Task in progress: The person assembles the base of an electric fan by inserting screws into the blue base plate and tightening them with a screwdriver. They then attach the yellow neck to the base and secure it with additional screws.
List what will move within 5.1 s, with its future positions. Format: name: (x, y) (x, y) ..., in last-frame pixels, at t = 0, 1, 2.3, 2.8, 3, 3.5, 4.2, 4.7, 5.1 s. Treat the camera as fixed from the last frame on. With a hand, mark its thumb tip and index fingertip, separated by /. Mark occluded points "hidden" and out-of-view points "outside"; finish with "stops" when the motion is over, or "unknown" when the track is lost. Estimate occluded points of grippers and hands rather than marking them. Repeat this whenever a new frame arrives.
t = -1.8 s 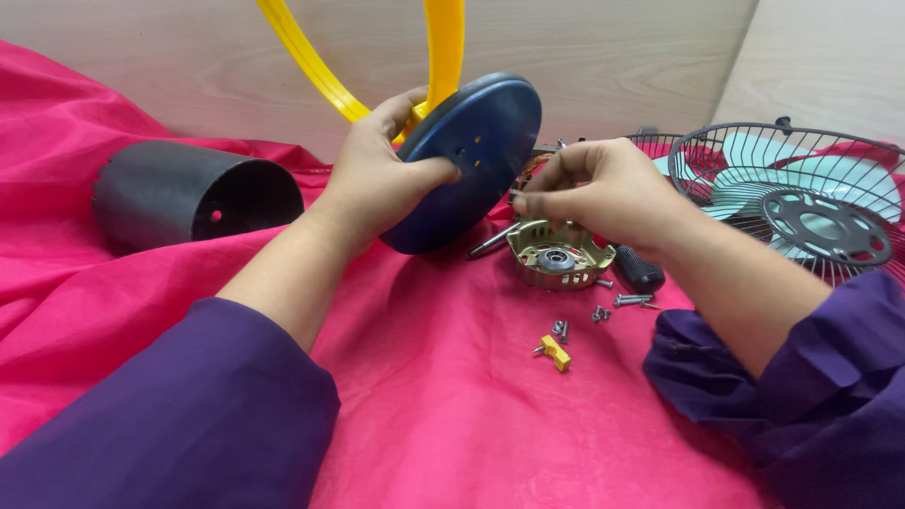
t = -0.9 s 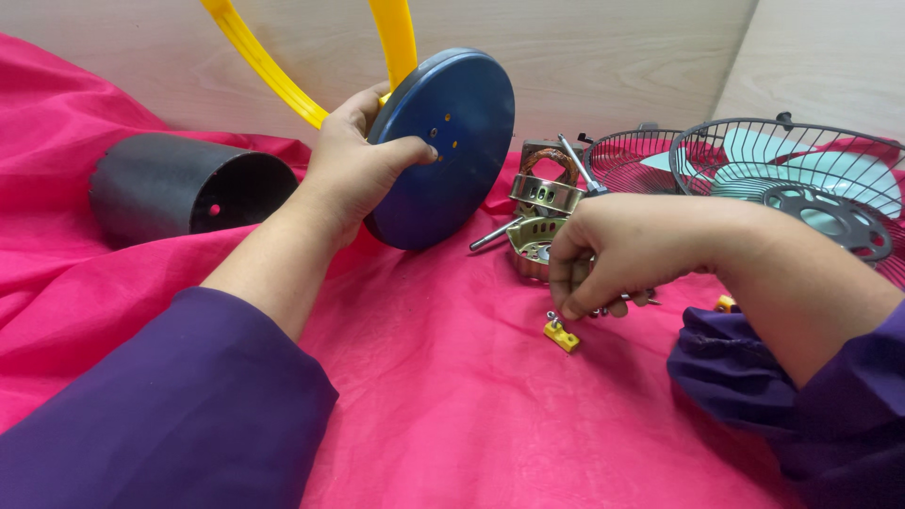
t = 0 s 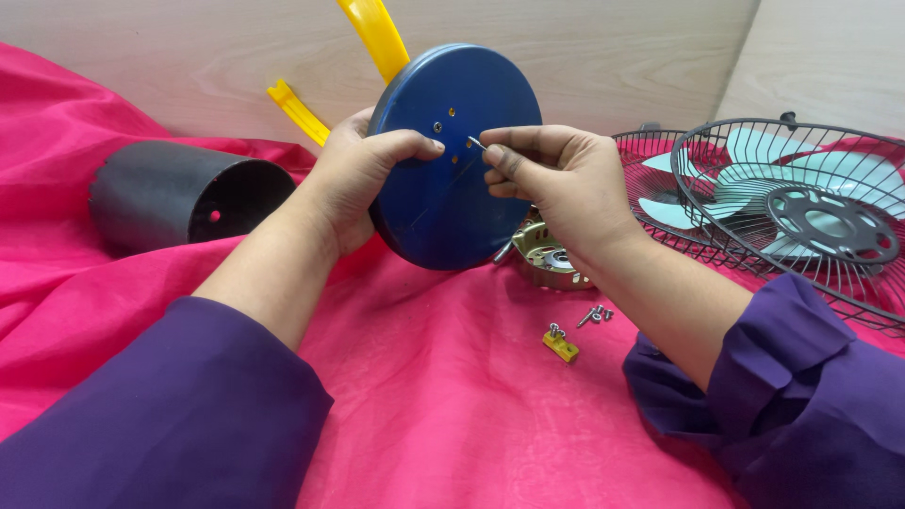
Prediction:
blue round fan base with yellow forked neck: (455, 156) (451, 155) (476, 142) (496, 139) (492, 134) (490, 148) (452, 159) (399, 147) (385, 150)
black-handled screwdriver: (628, 259) (628, 259) (628, 259) hidden hidden hidden (595, 210) (593, 201) (591, 201)
small silver screw: (477, 143) (470, 149) (492, 148) hidden hidden hidden (468, 170) (415, 144) (397, 141)
left hand: (434, 144)/(438, 119) (443, 146)/(432, 99) (473, 154)/(440, 74) (483, 168)/(472, 67) (470, 167)/(454, 74) (487, 184)/(458, 86) (442, 180)/(411, 96) (389, 150)/(355, 97) (368, 151)/(345, 115)
right hand: (491, 152)/(484, 138) (489, 147)/(479, 144) (497, 144)/(501, 160) (513, 165)/(516, 166) (514, 146)/(502, 171) (504, 169)/(528, 169) (598, 244)/(591, 204) (602, 233)/(598, 174) (601, 240)/(592, 180)

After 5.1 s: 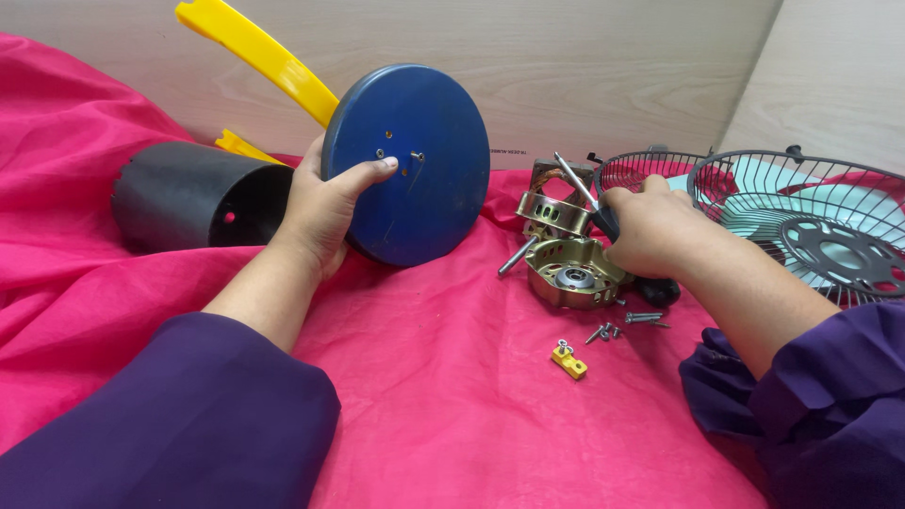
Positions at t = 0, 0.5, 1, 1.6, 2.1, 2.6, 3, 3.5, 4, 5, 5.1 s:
black-handled screwdriver: (607, 222) (601, 220) (590, 180) (548, 207) (549, 211) (552, 212) (564, 212) (547, 217) (540, 212) (545, 222) (545, 225)
left hand: (390, 165)/(369, 128) (385, 164)/(366, 130) (390, 167)/(365, 130) (387, 163)/(360, 128) (400, 167)/(366, 126) (408, 172)/(370, 121) (412, 176)/(376, 117) (397, 165)/(368, 124) (396, 166)/(365, 122) (405, 175)/(377, 120) (403, 175)/(375, 120)
right hand: (615, 260)/(608, 200) (604, 247)/(618, 224) (587, 188)/(596, 165) (529, 226)/(546, 184) (528, 230)/(550, 195) (541, 200)/(537, 184) (555, 237)/(583, 203) (528, 255)/(567, 195) (534, 213)/(552, 216) (537, 241)/(572, 222) (530, 221)/(549, 229)

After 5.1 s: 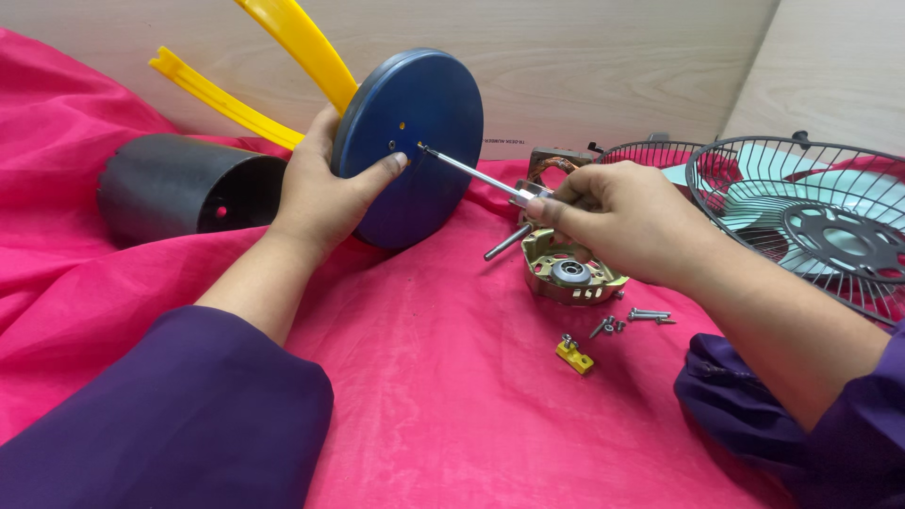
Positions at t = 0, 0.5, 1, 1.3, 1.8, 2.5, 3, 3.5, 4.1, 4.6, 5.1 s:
right hand: (530, 207)/(549, 215) (528, 244)/(570, 215) (538, 185)/(547, 230) (538, 245)/(570, 210) (537, 200)/(542, 236) (527, 227)/(551, 213) (522, 201)/(527, 247) (519, 233)/(545, 204) (538, 196)/(531, 236) (532, 225)/(552, 186) (537, 186)/(532, 228)

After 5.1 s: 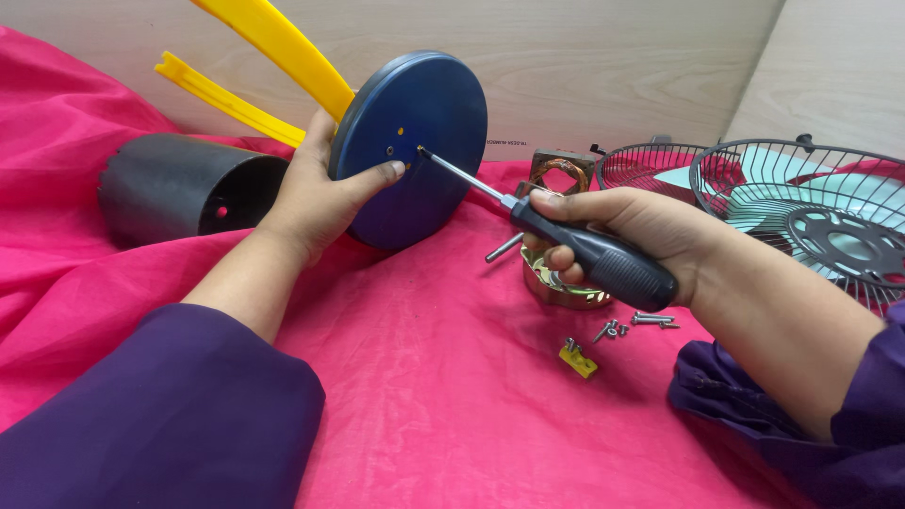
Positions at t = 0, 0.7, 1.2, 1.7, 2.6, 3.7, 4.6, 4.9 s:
blue round fan base with yellow forked neck: (409, 148) (413, 141) (403, 132) (410, 101) (462, 115) (481, 135) (450, 132) (422, 165)
black-handled screwdriver: (532, 218) (534, 221) (527, 221) (524, 216) (599, 242) stops
small silver screw: (420, 150) (420, 146) (409, 144) (417, 107) (444, 94) (474, 117) (454, 144) (426, 182)
left hand: (401, 169)/(372, 105) (398, 157)/(359, 88) (383, 149)/(358, 86) (390, 111)/(357, 46) (279, 18)/(402, 43) (431, 72)/(424, 105) (439, 151)/(408, 120) (421, 186)/(392, 153)
right hand: (535, 191)/(530, 233) (524, 250)/(521, 204) (520, 235)/(521, 224) (531, 191)/(525, 236) (582, 161)/(566, 152) (556, 147)/(538, 140) (508, 211)/(514, 178) (625, 250)/(584, 214)

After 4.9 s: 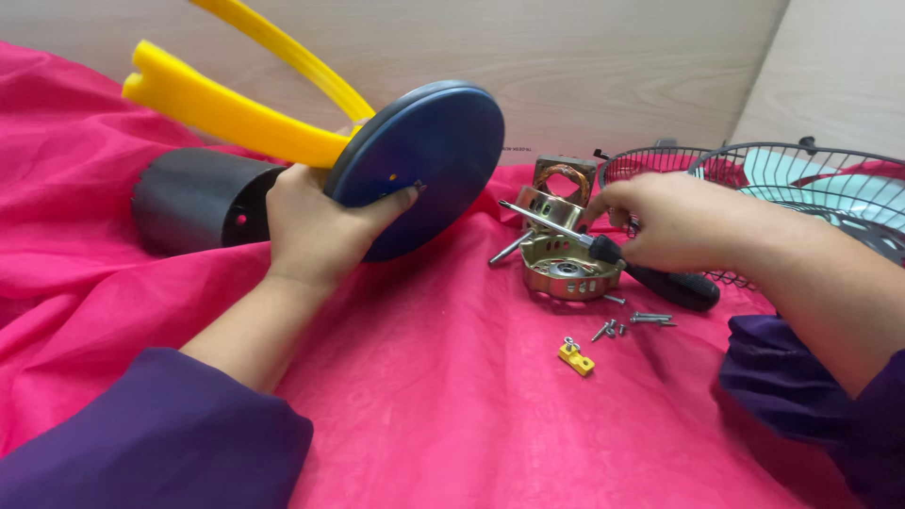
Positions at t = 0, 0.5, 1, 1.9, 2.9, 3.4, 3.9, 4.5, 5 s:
blue round fan base with yellow forked neck: (416, 168) (378, 165) stops
black-handled screwdriver: (605, 250) (542, 211) (489, 249) (496, 246) (501, 250) (494, 253) (497, 250) (491, 254) (498, 248)
small silver screw: (420, 185) (387, 174) stops
left hand: (415, 190)/(386, 157) (376, 181)/(345, 173) (367, 182)/(335, 175) (374, 182)/(337, 184) (380, 185)/(336, 183) (376, 182)/(335, 182) stops
right hand: (624, 250)/(581, 214) (568, 241)/(545, 183) (507, 282)/(471, 215) (517, 282)/(484, 224) (515, 284)/(488, 228) (516, 291)/(481, 226) (517, 286)/(482, 223) (509, 277)/(482, 232) (513, 277)/(491, 224)

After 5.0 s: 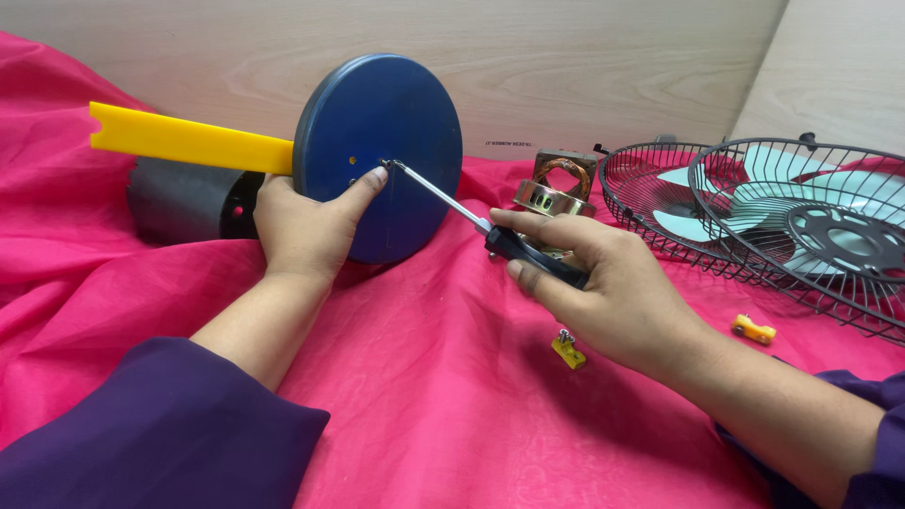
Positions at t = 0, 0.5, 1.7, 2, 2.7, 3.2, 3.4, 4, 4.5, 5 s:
blue round fan base with yellow forked neck: (378, 157) (381, 156) (398, 160) (413, 162) (369, 152) (385, 152) (394, 153) (393, 153) (408, 160) (408, 157)
black-handled screwdriver: (503, 242) (504, 238) (527, 240) (527, 253) (510, 234) (512, 232) (514, 238) (521, 234) (531, 254) (533, 247)
small silver screw: (385, 163) (388, 161) (405, 174) (413, 192) (376, 159) (389, 161) (399, 160) (400, 164) (413, 175) (413, 169)
left hand: (377, 171)/(334, 169) (380, 170)/(338, 167) (395, 181)/(362, 142) (402, 195)/(371, 122) (368, 171)/(336, 132) (379, 174)/(343, 133) (385, 179)/(343, 116) (385, 183)/(339, 110) (402, 192)/(357, 117) (401, 186)/(353, 111)
right hand: (518, 271)/(496, 217) (516, 271)/(493, 202) (556, 225)/(540, 252) (549, 248)/(542, 270) (543, 282)/(514, 213) (535, 279)/(511, 215) (526, 279)/(509, 218) (567, 223)/(528, 254) (531, 281)/(542, 253) (558, 226)/(546, 265)

